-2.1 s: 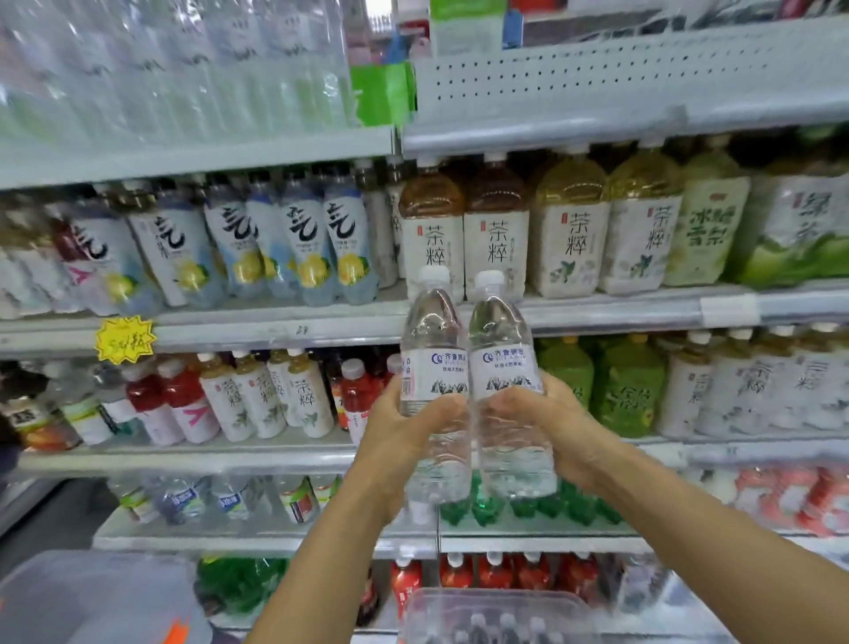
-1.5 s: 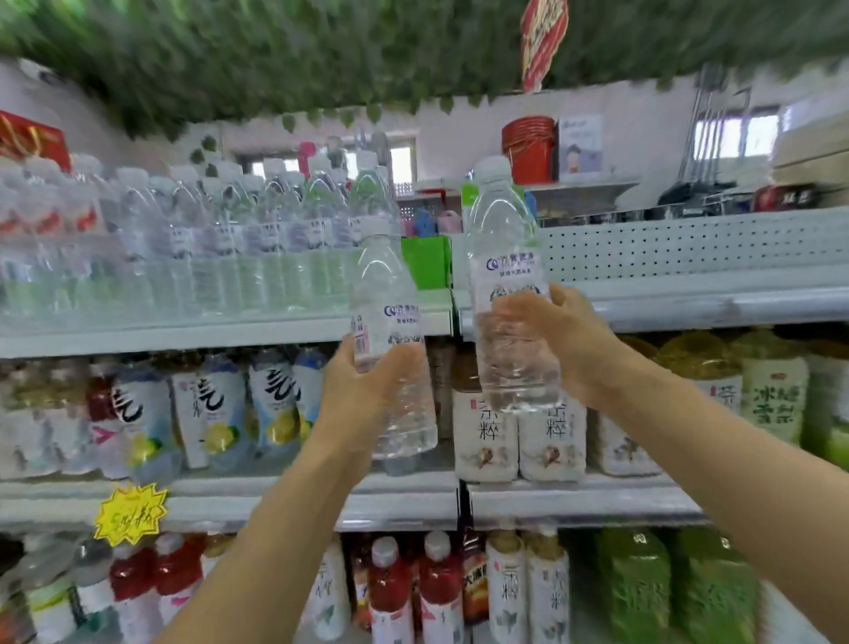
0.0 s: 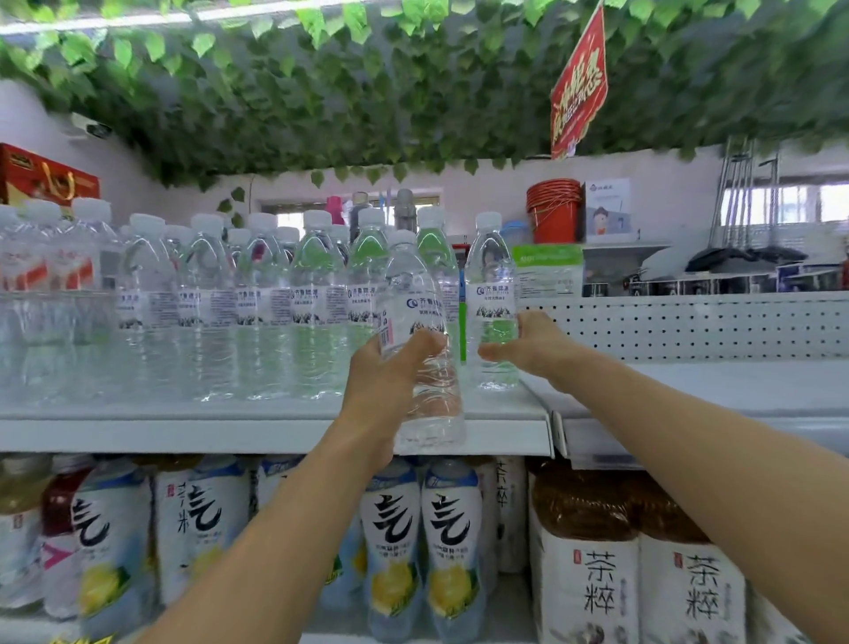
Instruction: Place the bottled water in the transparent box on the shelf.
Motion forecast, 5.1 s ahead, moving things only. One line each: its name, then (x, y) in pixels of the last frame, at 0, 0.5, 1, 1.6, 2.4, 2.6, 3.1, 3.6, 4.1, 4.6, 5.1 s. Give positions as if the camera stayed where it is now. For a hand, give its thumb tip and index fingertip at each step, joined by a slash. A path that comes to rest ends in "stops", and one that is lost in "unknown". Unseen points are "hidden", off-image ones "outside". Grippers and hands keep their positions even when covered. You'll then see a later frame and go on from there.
clear water bottle with white cap: (491, 303) (487, 301) (480, 302) (471, 302) hidden hidden hidden hidden hidden hidden hidden
clear water bottle with white cap: (419, 340) (418, 341) (486, 277) (503, 302) (488, 300) (488, 300) (487, 299) (490, 311) stops
left hand: (439, 333)/(420, 336) (443, 336)/(422, 337) (486, 279)/(458, 277) (459, 252)/(444, 192) (457, 255)/(443, 194) (457, 255)/(443, 192) (457, 254)/(433, 193) (470, 311)/(442, 261) outside outside outside
right hand: (472, 355)/(494, 334) (471, 345)/(501, 323) (459, 254)/(489, 242) (480, 344)/(519, 304) (470, 342)/(505, 299) (473, 338)/(504, 302) (467, 356)/(513, 304) (515, 357)/(531, 313) outside outside outside

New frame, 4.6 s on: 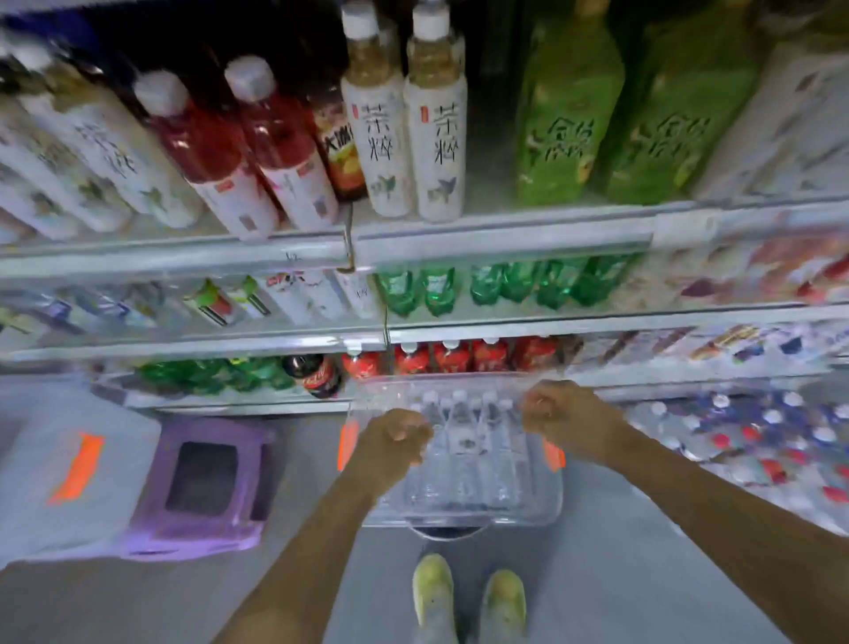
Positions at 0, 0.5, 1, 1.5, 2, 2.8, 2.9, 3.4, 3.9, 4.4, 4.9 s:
clear water bottle with white cap: (496, 451) (495, 448) (493, 447) (489, 375) outside hidden hidden hidden hidden hidden hidden
clear water bottle with white cap: (430, 454) (431, 445) (429, 450) (412, 382) hidden hidden hidden hidden hidden hidden hidden
left hand: (424, 435)/(423, 428) (446, 450)/(418, 439) (438, 454)/(425, 439) (442, 370)/(416, 345) unknown
right hand: (526, 421)/(525, 421) (475, 454)/(515, 439) (485, 461)/(483, 450) (457, 395)/(455, 357) outside unknown

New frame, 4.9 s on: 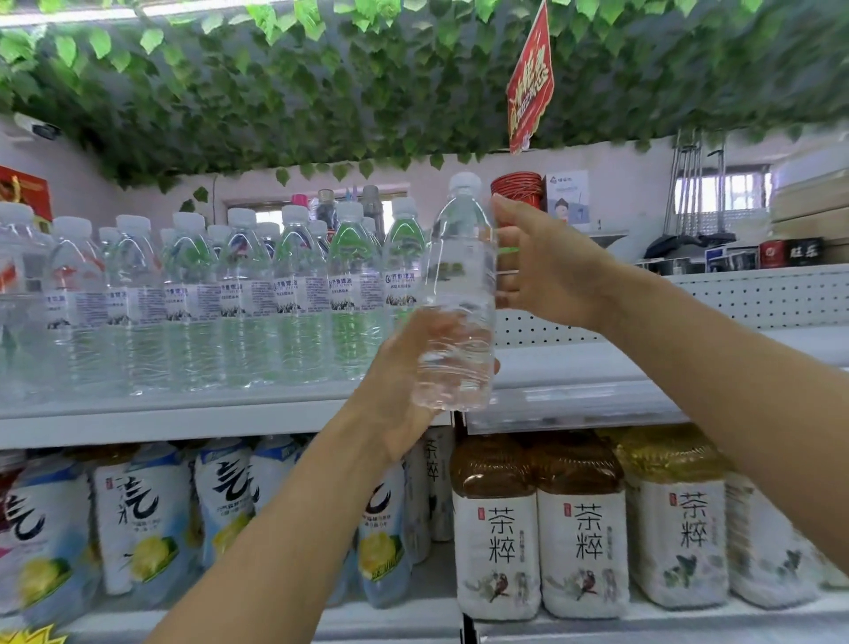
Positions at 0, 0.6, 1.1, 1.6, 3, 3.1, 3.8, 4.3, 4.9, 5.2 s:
clear water bottle with white cap: (459, 295) (463, 227) (467, 257) (479, 283) (465, 286) stops
left hand: (472, 319)/(484, 318) (500, 298)/(432, 261) (448, 304)/(433, 292) (416, 260)/(390, 207) (421, 285)/(407, 222) (428, 293)/(410, 237) outside outside outside outside
right hand: (479, 202)/(456, 249) (450, 162)/(472, 192) (455, 187)/(452, 217) (444, 266)/(468, 258) (456, 332)/(482, 305) (469, 334)/(494, 295) outside outside outside outside

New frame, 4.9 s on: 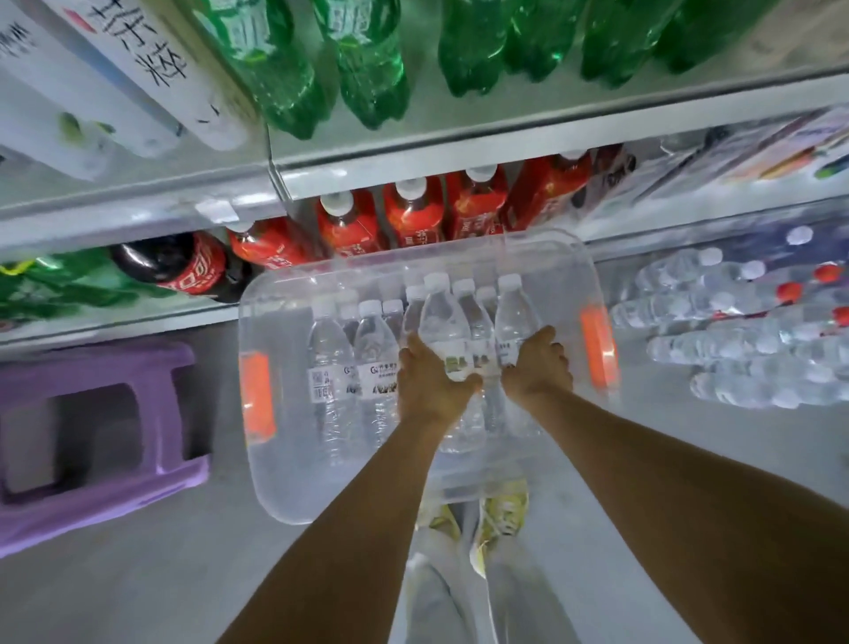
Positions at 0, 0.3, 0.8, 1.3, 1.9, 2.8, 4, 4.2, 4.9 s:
clear water bottle with white cap: (520, 352) (510, 359) (614, 383) hidden hidden hidden hidden hidden hidden
clear water bottle with white cap: (450, 361) (433, 382) (426, 403) hidden hidden hidden hidden hidden hidden
left hand: (481, 381)/(415, 320) (466, 399)/(436, 370) (529, 449)/(460, 331) unknown
right hand: (509, 371)/(550, 333) (499, 372)/(502, 352) (572, 437)/(517, 354) unknown

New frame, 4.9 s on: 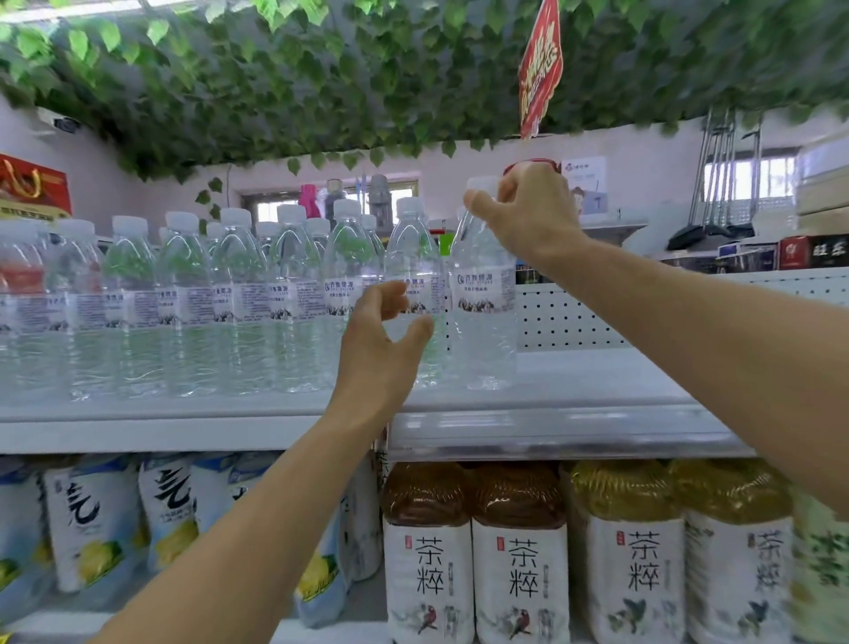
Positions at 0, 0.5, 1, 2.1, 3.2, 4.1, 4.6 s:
clear water bottle with white cap: (483, 285) (477, 291) (467, 293) (468, 292) hidden hidden hidden
left hand: (429, 313)/(409, 283) (433, 260)/(407, 186) (432, 275)/(421, 201) (428, 279)/(420, 200) outside/(433, 625) outside outside
right hand: (468, 193)/(492, 212) (455, 317)/(478, 297) (450, 316)/(470, 299) (439, 340)/(479, 305) outside/(542, 606) outside outside

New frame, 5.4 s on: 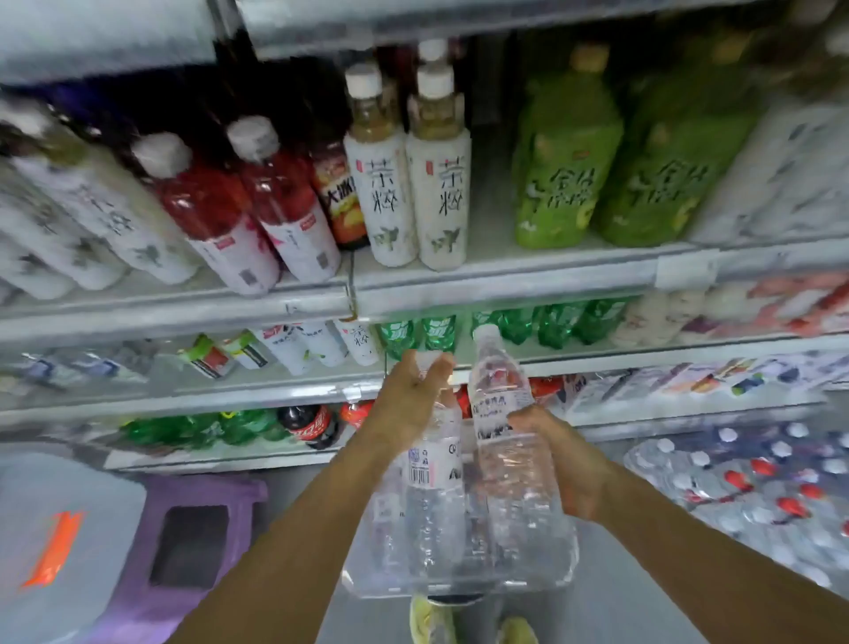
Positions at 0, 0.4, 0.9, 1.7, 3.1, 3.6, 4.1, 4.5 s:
clear water bottle with white cap: (511, 438) (520, 326) hidden hidden hidden hidden hidden hidden
clear water bottle with white cap: (434, 471) (380, 372) hidden hidden hidden hidden hidden hidden
left hand: (451, 349)/(443, 355) (382, 126)/(405, 178) unknown
right hand: (498, 430)/(474, 434) (447, 331)/(489, 267) unknown

